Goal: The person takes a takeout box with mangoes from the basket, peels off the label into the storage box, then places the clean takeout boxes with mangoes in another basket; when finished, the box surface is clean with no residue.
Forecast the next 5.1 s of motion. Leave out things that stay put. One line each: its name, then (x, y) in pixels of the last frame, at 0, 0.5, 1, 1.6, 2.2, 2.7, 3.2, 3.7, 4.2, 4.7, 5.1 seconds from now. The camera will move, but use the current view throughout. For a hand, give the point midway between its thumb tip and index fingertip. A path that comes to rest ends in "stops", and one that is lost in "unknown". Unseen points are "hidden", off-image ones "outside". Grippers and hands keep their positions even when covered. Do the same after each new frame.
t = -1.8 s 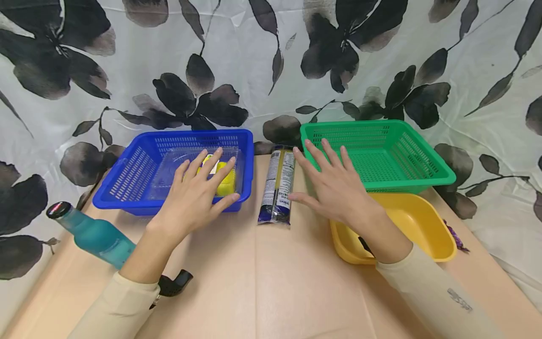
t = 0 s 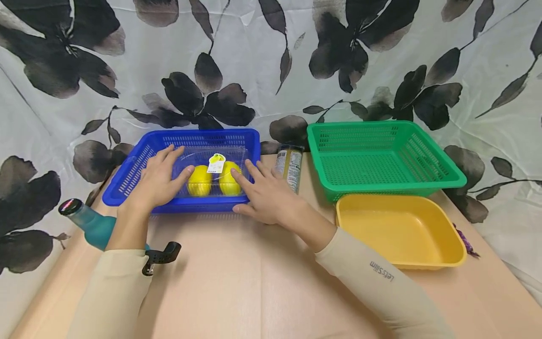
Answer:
clear plastic takeout box with mangoes: (211, 172) (211, 173) (212, 171) (205, 166) (195, 155) (190, 142) (205, 147) (232, 170) (249, 191) (272, 228) (279, 253)
white and yellow mango label: (216, 164) (216, 164) (218, 162) (220, 160) (214, 152) (214, 142) (233, 150) (256, 173) (273, 191) (293, 220) (295, 241)
left hand: (184, 158) (180, 158) (177, 153) (177, 140) (167, 133) (158, 126) (166, 138) (184, 160) (202, 183) (222, 229) (221, 255)
right hand: (229, 190) (232, 190) (237, 187) (238, 185) (241, 187) (252, 193) (276, 180) (298, 195) (315, 207) (337, 229) (337, 247)

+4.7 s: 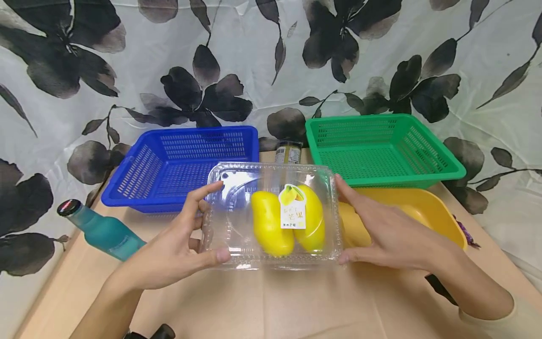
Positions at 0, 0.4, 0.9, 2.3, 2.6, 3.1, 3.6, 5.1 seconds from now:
clear plastic takeout box with mangoes: (272, 216) (280, 241) (282, 258) (283, 256) stops
white and yellow mango label: (293, 208) (295, 230) (292, 246) (293, 242) (293, 242) (292, 243) hidden (297, 223)
left hand: (221, 218) (222, 245) (229, 260) (246, 257) (247, 256) stops
right hand: (337, 217) (338, 235) (332, 250) (289, 238) (279, 243) (281, 252) (284, 254) (297, 218)

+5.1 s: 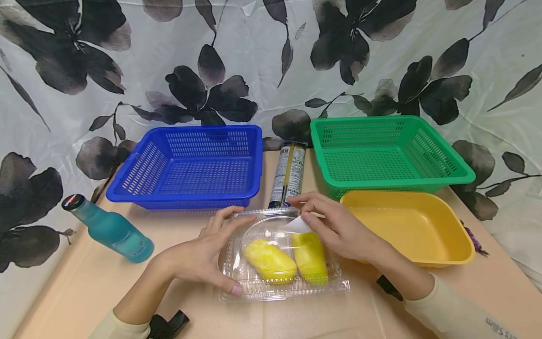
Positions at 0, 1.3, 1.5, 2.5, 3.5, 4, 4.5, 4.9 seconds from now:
white and yellow mango label: (298, 225) (356, 203) (364, 206) (384, 222) stops
right hand: (299, 220) (362, 199) (368, 201) (389, 224) (370, 224) (350, 218) (327, 235) (322, 242)

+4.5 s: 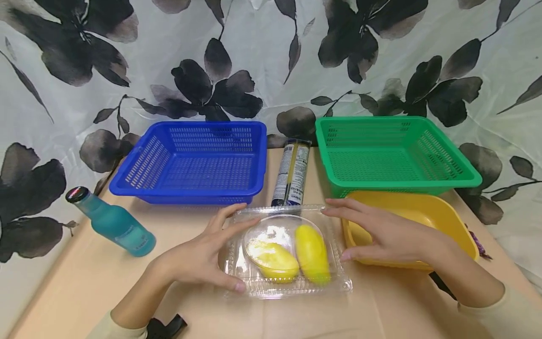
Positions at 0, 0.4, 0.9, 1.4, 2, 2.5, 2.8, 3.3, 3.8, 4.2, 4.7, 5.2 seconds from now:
clear plastic takeout box with mangoes: (287, 252) (288, 251) (288, 252) (287, 251) (298, 244) (321, 207) (334, 183) (361, 152) (379, 137) (383, 139) (383, 150) (376, 159)
left hand: (250, 254) (252, 255) (247, 260) (246, 261) (253, 257) (272, 222) (290, 204) (326, 164) (345, 143) (355, 144) (355, 152) (354, 161)
right hand: (331, 235) (326, 242) (329, 250) (331, 249) (347, 241) (371, 213) (389, 193) (415, 162) (427, 141) (421, 139) (410, 144) (402, 153)

